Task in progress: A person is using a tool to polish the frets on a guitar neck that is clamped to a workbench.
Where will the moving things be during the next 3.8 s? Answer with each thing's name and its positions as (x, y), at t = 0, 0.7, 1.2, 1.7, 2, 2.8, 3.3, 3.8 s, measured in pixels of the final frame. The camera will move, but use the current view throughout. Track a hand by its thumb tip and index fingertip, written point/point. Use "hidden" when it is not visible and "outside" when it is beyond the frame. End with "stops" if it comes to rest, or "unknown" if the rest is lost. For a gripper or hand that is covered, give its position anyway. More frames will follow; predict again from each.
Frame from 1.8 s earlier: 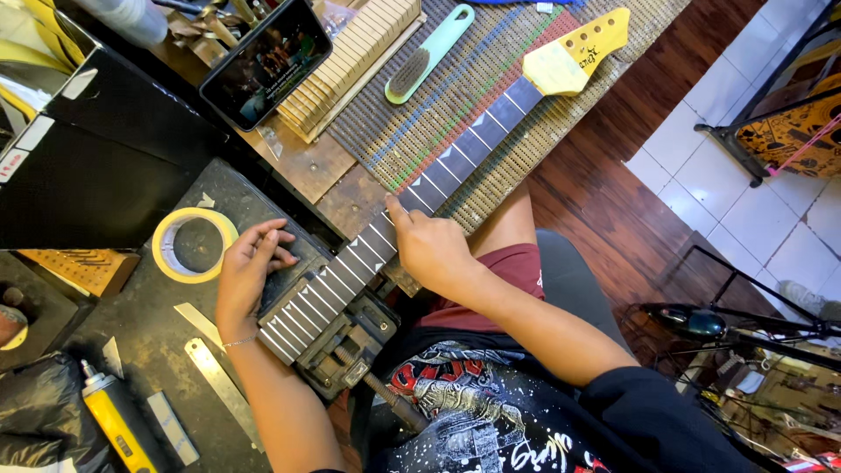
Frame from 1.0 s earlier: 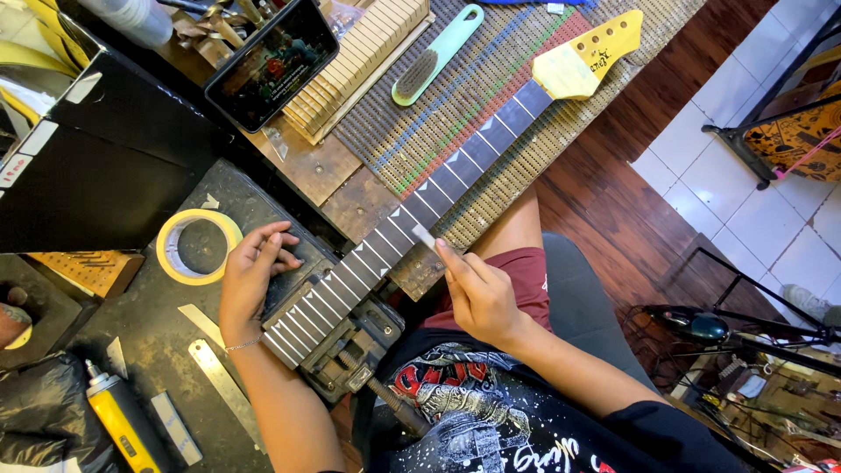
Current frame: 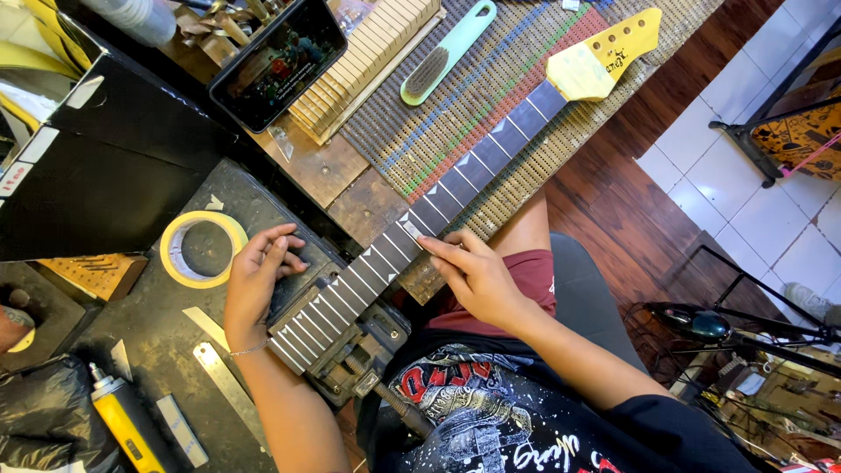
small metal fret file: (414, 233) (407, 227) (408, 228) (404, 223) (411, 232) (407, 228) (409, 232) (399, 218)
right hand: (439, 262)/(419, 241) (434, 262)/(416, 234) (438, 261)/(411, 230) (433, 262)/(407, 229) (440, 269)/(415, 237) (435, 265)/(408, 232) stops

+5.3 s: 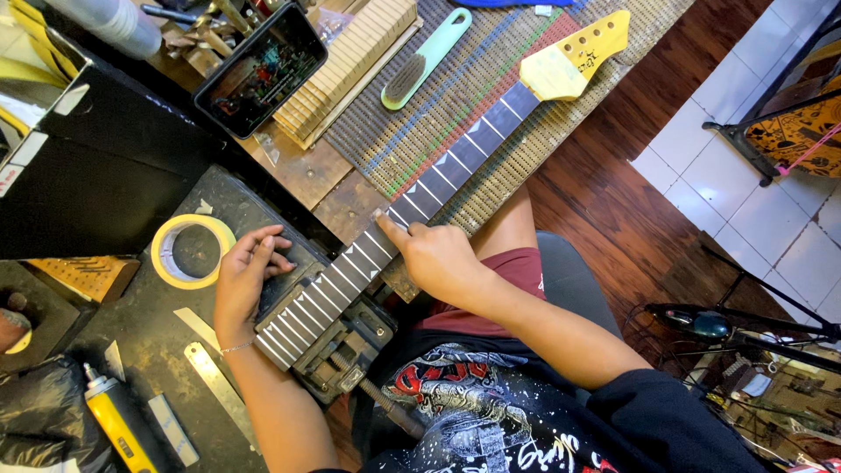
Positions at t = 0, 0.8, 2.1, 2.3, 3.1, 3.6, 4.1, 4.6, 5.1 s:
small metal fret file: (378, 214) (389, 229) (436, 268) (440, 251) (398, 212) (393, 208) (394, 203) (391, 198) (395, 206)
right hand: (418, 254)/(386, 224) (427, 264)/(396, 234) (449, 294)/(433, 252) (462, 295)/(446, 259) (420, 246)/(403, 215) (418, 243)/(401, 213) (424, 248)/(402, 212) stops

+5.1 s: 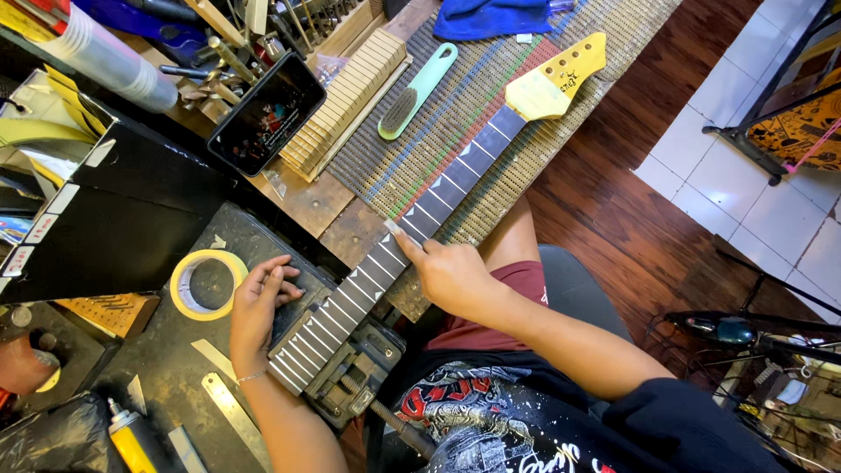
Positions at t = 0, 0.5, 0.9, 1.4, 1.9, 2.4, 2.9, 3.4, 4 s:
small metal fret file: (393, 229) (407, 241) (385, 225) (388, 230) (391, 225) (390, 227) (389, 227) (388, 226) (395, 223)
right hand: (424, 266)/(399, 235) (438, 278)/(410, 249) (423, 262)/(398, 234) (419, 256)/(392, 231) (421, 261)/(395, 231) (416, 257)/(392, 232) (420, 257)/(394, 233) (422, 255)/(393, 233) (423, 263)/(398, 231)

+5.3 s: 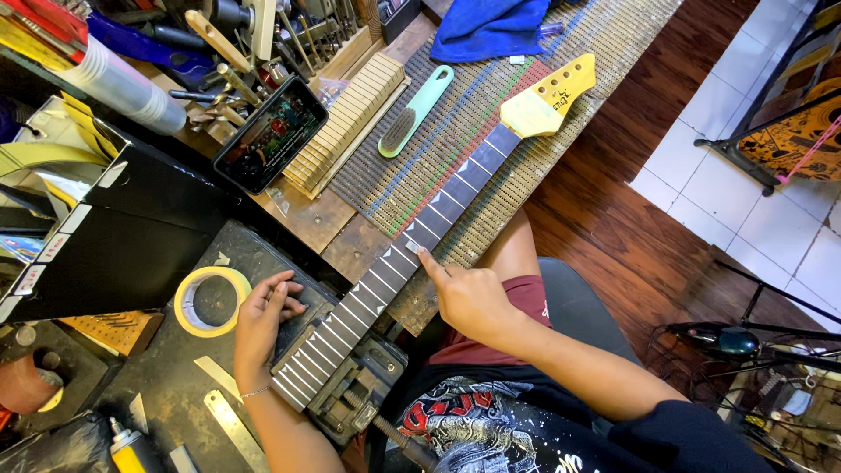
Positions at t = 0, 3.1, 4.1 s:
small metal fret file: (414, 247) (475, 221) (418, 245)
right hand: (437, 282)/(416, 249) (497, 257)/(484, 226) (445, 273)/(430, 247)

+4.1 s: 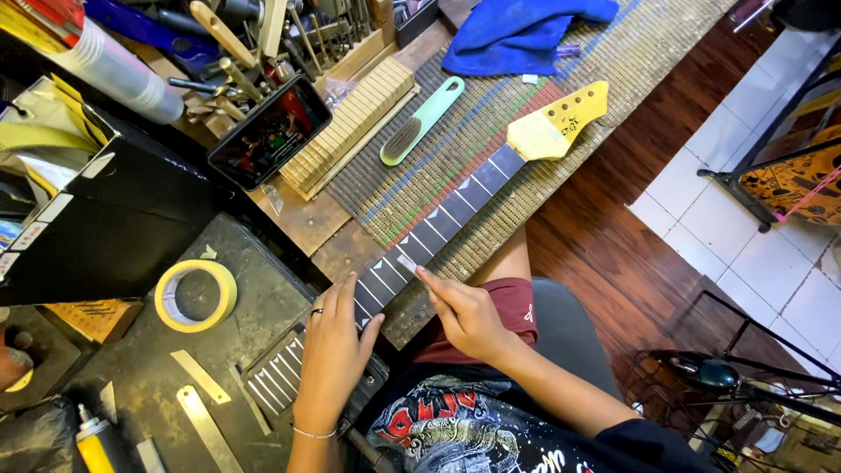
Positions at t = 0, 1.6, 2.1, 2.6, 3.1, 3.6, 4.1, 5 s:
small metal fret file: (409, 264) (385, 245) (399, 249) (405, 254) (421, 251) (415, 249) (409, 250) (401, 245)
right hand: (434, 295)/(421, 267) (402, 289)/(396, 240) (423, 289)/(405, 242) (436, 302)/(413, 252) (446, 283)/(435, 252) (437, 285)/(425, 255) (427, 280)/(416, 255) (431, 285)/(408, 246)

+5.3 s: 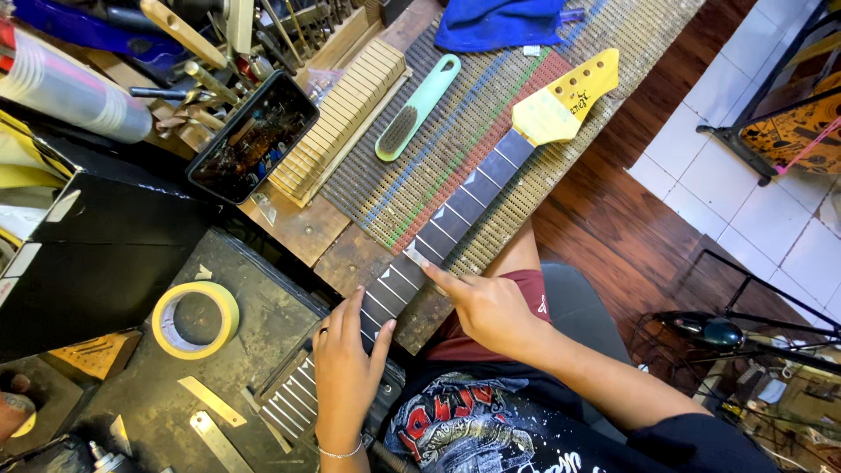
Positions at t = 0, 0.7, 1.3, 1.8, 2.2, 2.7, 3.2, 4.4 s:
small metal fret file: (417, 258) (406, 250) (420, 263) (407, 239) stops
left hand: (392, 324)/(363, 290) (391, 326)/(362, 292) (391, 327)/(363, 294) (391, 327)/(363, 293) (390, 326)/(361, 292) (390, 326)/(363, 293) (397, 285)/(381, 252) (396, 232)/(390, 235)
right hand: (454, 291)/(425, 261) (444, 289)/(413, 254) (459, 298)/(426, 268) (441, 280)/(416, 246) (446, 279)/(421, 244) (439, 277)/(421, 252) (436, 272)/(418, 252) (436, 277)/(415, 248)

